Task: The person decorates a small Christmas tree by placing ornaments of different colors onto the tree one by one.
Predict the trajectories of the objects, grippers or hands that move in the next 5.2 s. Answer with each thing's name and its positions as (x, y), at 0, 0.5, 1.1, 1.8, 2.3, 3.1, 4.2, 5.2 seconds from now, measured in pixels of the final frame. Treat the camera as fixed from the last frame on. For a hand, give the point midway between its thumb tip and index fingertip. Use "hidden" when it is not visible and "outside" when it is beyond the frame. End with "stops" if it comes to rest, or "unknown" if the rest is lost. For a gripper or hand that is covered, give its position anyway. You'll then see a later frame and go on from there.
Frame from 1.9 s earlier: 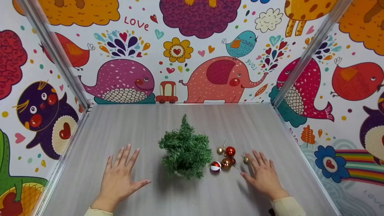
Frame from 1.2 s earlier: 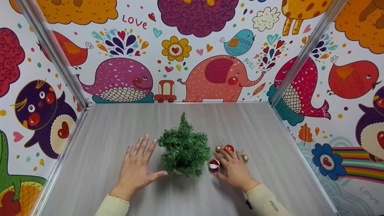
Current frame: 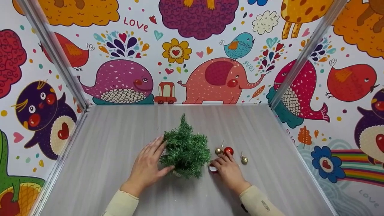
red and white ball ornament: (213, 167) (219, 165) (221, 162) (216, 165) (201, 171) (189, 171) (169, 180) (171, 179)
right hand: (215, 169) (218, 167) (219, 164) (215, 168) (200, 173) (190, 173) (181, 176) (175, 170)

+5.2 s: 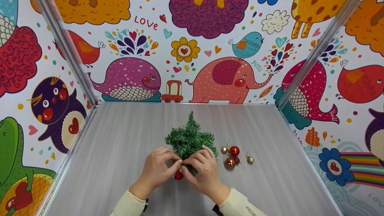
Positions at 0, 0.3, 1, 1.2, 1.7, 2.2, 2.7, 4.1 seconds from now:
red and white ball ornament: (178, 175) (180, 174) (180, 169) (181, 166) (180, 165) (179, 163) (180, 163) (180, 166)
left hand: (180, 164) (180, 164) (176, 161) (176, 159) (175, 155) (174, 152) (174, 151) (178, 144)
right hand: (182, 167) (182, 167) (185, 159) (185, 157) (185, 155) (184, 154) (184, 153) (191, 153)

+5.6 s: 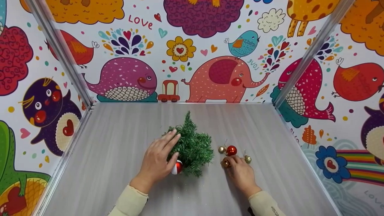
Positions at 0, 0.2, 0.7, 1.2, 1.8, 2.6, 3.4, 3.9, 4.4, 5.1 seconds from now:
red and white ball ornament: (176, 167) (176, 167) (171, 163) (165, 158) (164, 159) (159, 159) stops
shiny copper ball ornament: (226, 163) (226, 163) (226, 163) (225, 163) (226, 163) (225, 155) (212, 156) (203, 159) (203, 158) (204, 168)
left hand: (178, 147) (178, 146) (173, 143) (169, 138) (169, 138) (169, 139) (173, 141) (191, 160) (195, 162) (188, 162)
right hand: (227, 166) (227, 166) (226, 165) (226, 166) (226, 165) (225, 159) (212, 160) (204, 162) (204, 162) (204, 170)

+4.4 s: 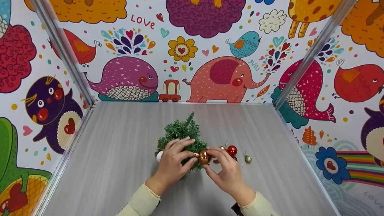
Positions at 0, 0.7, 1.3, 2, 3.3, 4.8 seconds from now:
shiny copper ball ornament: (204, 157) (205, 166) (191, 179) (192, 178) stops
left hand: (195, 161) (189, 160) (191, 164) (188, 167) (186, 166) (184, 168)
right hand: (205, 161) (205, 169) (200, 173) (194, 170) stops

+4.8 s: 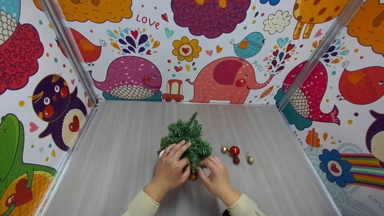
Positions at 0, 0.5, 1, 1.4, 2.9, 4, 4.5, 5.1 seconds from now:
red and white ball ornament: (161, 154) (161, 154) (161, 154) (161, 154) hidden (159, 149) (158, 146) (158, 141)
shiny copper ball ornament: (193, 175) (193, 175) (193, 175) (193, 175) (192, 175) (186, 177) (181, 177) hidden
left hand: (186, 167) (191, 165) (195, 162) (195, 162) (193, 162) (190, 162) (185, 156) (177, 153)
right hand: (199, 169) (201, 168) (213, 167) (226, 166) (237, 163) stops

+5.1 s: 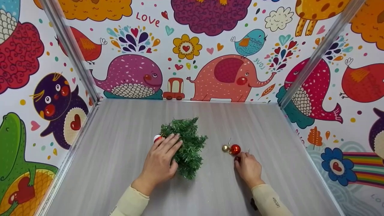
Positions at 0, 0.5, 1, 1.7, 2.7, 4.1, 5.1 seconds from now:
small dark red ball ornament: (237, 158) (237, 159) (237, 159) (233, 157) (219, 155) (203, 155) (199, 156)
left hand: (177, 152) (174, 152) (175, 152) (175, 152) (176, 152) (181, 155) (189, 163)
right hand: (238, 162) (238, 161) (237, 161) (232, 160) (218, 158) (202, 157) (199, 158)

